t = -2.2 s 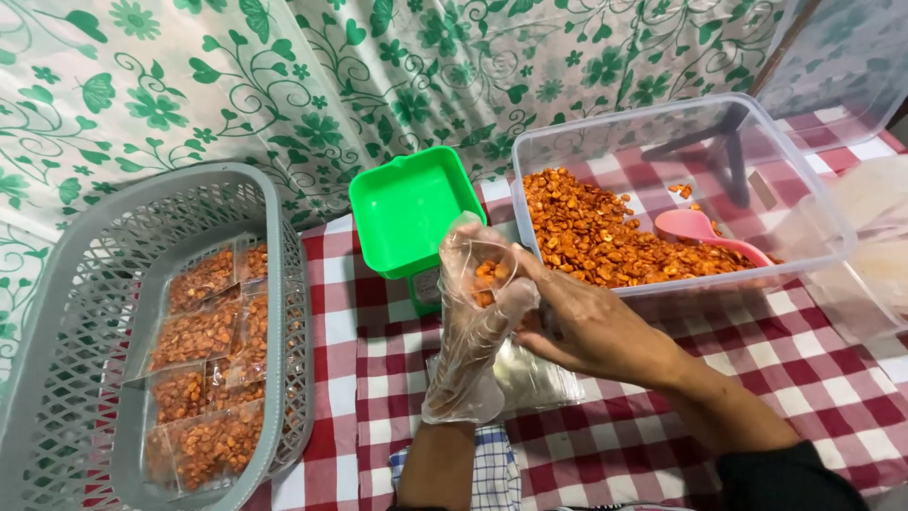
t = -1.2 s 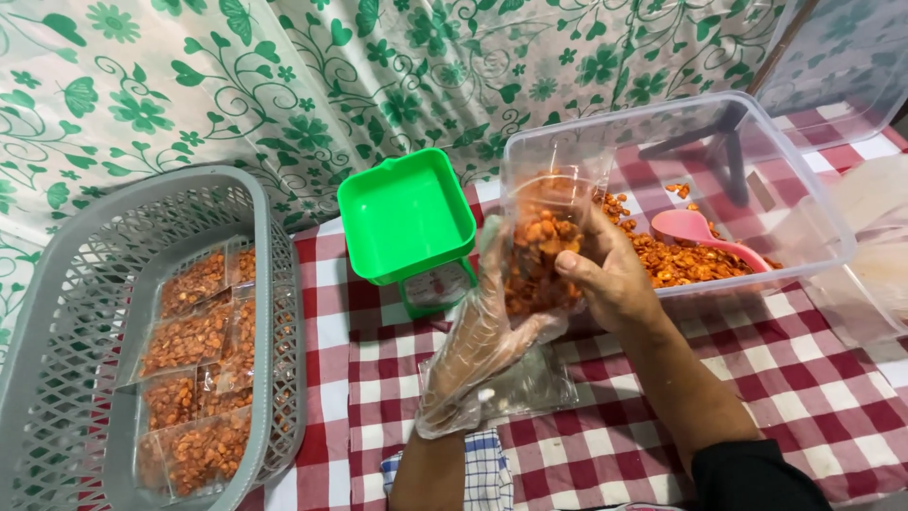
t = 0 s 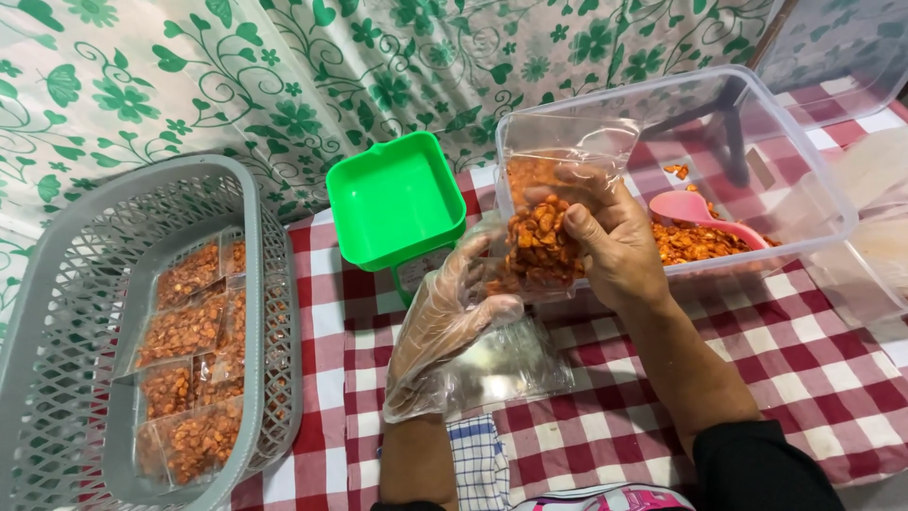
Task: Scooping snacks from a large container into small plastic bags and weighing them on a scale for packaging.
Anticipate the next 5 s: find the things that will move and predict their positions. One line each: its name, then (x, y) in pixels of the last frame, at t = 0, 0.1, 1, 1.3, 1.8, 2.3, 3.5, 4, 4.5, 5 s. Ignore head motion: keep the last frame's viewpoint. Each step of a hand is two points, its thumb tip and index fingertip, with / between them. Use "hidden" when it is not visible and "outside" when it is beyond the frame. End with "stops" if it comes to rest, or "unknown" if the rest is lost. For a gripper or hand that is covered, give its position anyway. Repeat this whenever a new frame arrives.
clear zip bag filled with orange snacks: (550, 227) (550, 225) (521, 243) (513, 280) (402, 244) (400, 241) (407, 229) (489, 345) (480, 323) (485, 321)
left hand: (521, 301)/(503, 226) (512, 295)/(496, 230) (494, 283)/(483, 220) (479, 282)/(474, 261) (403, 266)/(377, 243) (392, 262)/(364, 236) (403, 259)/(392, 244) (457, 323)/(458, 314) (450, 283)/(451, 288) (468, 281)/(467, 283)
right hand: (572, 205)/(562, 168) (571, 204)/(563, 166) (529, 275)/(521, 212) (531, 317)/(525, 256) (452, 255)/(416, 226) (458, 252)/(426, 219) (455, 252)/(436, 237) (509, 299)/(498, 297) (510, 266)/(507, 275) (502, 273)/(499, 281)

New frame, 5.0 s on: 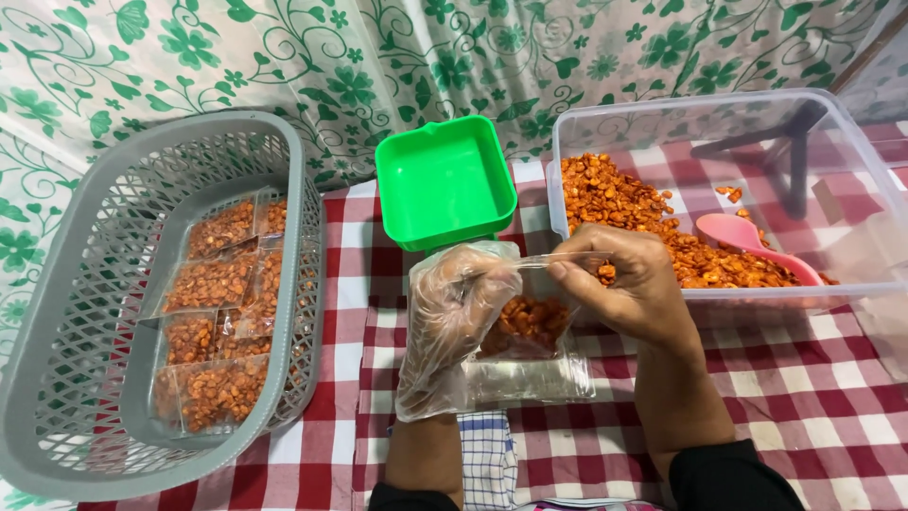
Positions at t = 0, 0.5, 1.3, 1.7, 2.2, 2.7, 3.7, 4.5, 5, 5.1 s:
clear zip bag filled with orange snacks: (531, 312) (518, 302) (522, 302) (535, 278) (507, 260) (531, 220) (524, 228) (527, 232) stops
left hand: (520, 269)/(517, 271) (497, 254)/(496, 262) (503, 261)/(496, 272) (555, 320)/(524, 218) (487, 276)/(458, 182) (485, 296)/(486, 220) (520, 251)/(493, 193) (546, 284)/(485, 188) (555, 283)/(500, 192) (551, 281)/(492, 193)
right hand: (554, 266)/(549, 274) (550, 259)/(543, 259) (559, 264)/(554, 275) (593, 234)/(590, 241) (530, 272)/(509, 250) (545, 270)/(546, 228) (547, 237)/(533, 228) (547, 229)/(548, 180) (536, 254)/(546, 182) (540, 250)/(548, 185)

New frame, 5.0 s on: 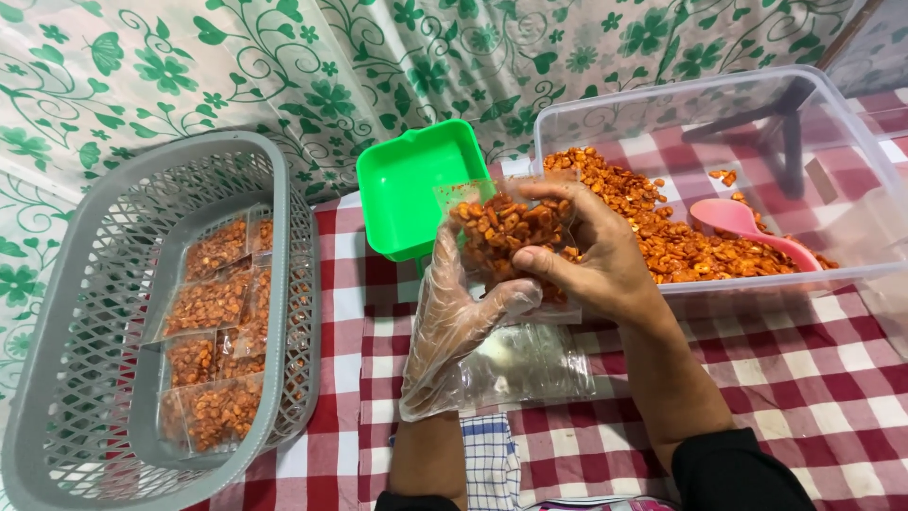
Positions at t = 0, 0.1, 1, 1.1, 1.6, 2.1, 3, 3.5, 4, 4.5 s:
clear zip bag filled with orange snacks: (514, 236) (510, 236) (523, 247) (526, 241) (523, 234) (533, 222) (484, 235) (478, 229) (487, 230) (497, 230)
left hand: (537, 286)/(477, 197) (533, 284)/(469, 198) (517, 265)/(493, 206) (507, 279)/(499, 220) (543, 301)/(482, 203) (534, 293)/(488, 214) (495, 307)/(484, 208) (505, 285)/(468, 185) (519, 279)/(493, 198) (529, 287)/(490, 211)
right hand: (516, 257)/(522, 184) (520, 253)/(524, 187) (541, 223)/(552, 166) (545, 216)/(563, 160) (535, 234)/(557, 164) (537, 242)/(566, 162) (540, 317)/(513, 289) (556, 260)/(552, 192) (540, 258)/(556, 169) (542, 252)/(565, 165)

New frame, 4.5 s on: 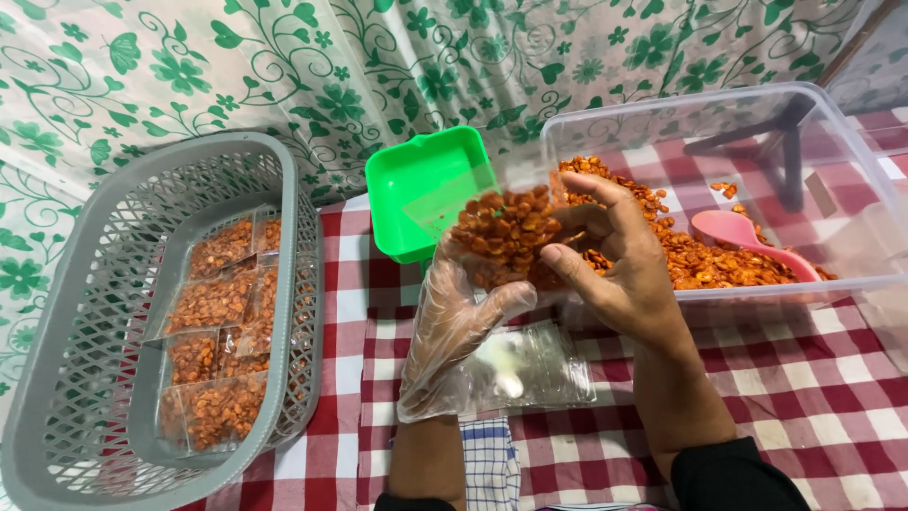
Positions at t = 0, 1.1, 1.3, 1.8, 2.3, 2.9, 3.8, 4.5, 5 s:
clear zip bag filled with orange snacks: (505, 231) (531, 240) (533, 237) (545, 249) (552, 265) (474, 252) (254, 273) (267, 263) (267, 263)
left hand: (536, 287)/(499, 213) (543, 288)/(515, 226) (540, 284)/(518, 236) (550, 295)/(508, 231) (473, 301)/(397, 173) (448, 318)/(345, 241) (240, 287)/(188, 231) (257, 252)/(234, 190) (519, 397)/(532, 330)
right hand: (549, 253)/(573, 169) (563, 253)/(582, 184) (563, 252)/(580, 184) (566, 264)/(593, 190) (548, 282)/(591, 225) (461, 288)/(481, 237) (255, 320)/(218, 283) (430, 363)/(403, 339) (606, 389)/(592, 362)

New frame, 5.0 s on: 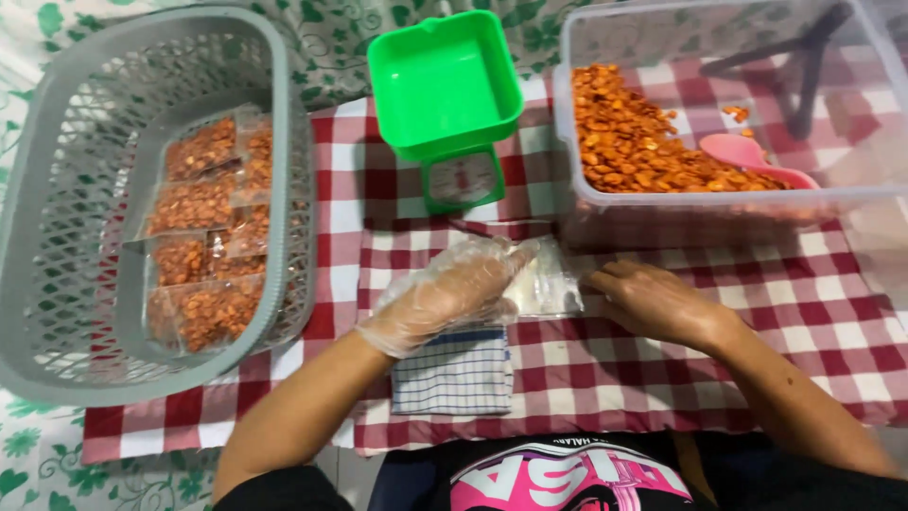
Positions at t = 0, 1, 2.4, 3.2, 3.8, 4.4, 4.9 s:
small clear plastic bag: (536, 280) (539, 267) (634, 207) (640, 197) (626, 188) (623, 191) (623, 194)
pink plastic scoop: (742, 153) (742, 153) (742, 153) (742, 153) (742, 153) (744, 137) (689, 116)
left hand: (516, 313)/(531, 250) (550, 332)/(547, 235) (671, 250)/(649, 112) (637, 246)/(626, 112) (623, 207)/(622, 123) (627, 221)/(617, 126) (625, 226)/(614, 135)
right hand: (598, 308)/(586, 283) (674, 306)/(654, 282) (722, 150)/(708, 131) (660, 179)/(666, 159) (710, 138)/(713, 120) (814, 130)/(810, 153) (738, 118)/(729, 134)

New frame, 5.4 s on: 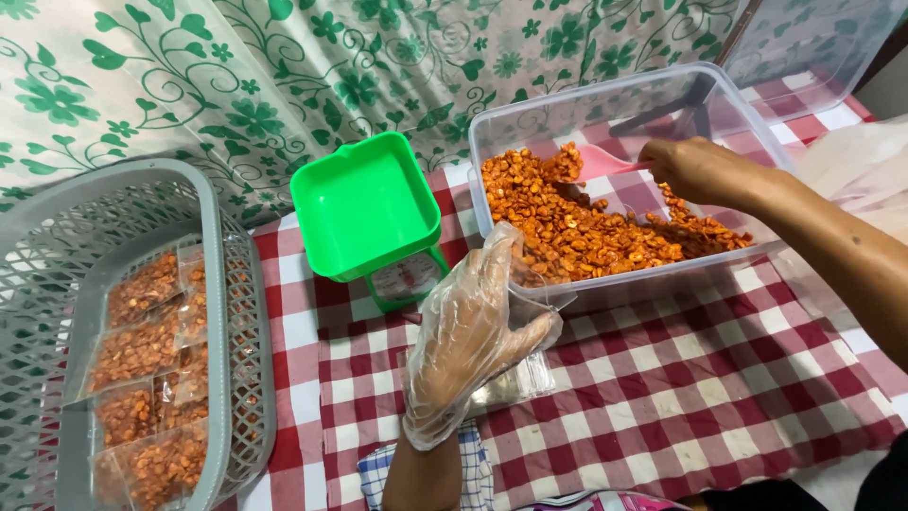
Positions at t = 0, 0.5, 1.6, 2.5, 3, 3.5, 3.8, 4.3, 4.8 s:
pink plastic scoop: (593, 163) (608, 184) (588, 261) (643, 152) (632, 176) (600, 176) (594, 164) (603, 174) (594, 249)
right hand: (648, 171)/(644, 171) (701, 207)/(678, 186) (684, 289)/(678, 263) (721, 149)/(750, 173) (689, 163)/(670, 165) (647, 169)/(636, 179) (640, 162)/(636, 169) (690, 183)/(671, 178) (702, 258)/(693, 236)

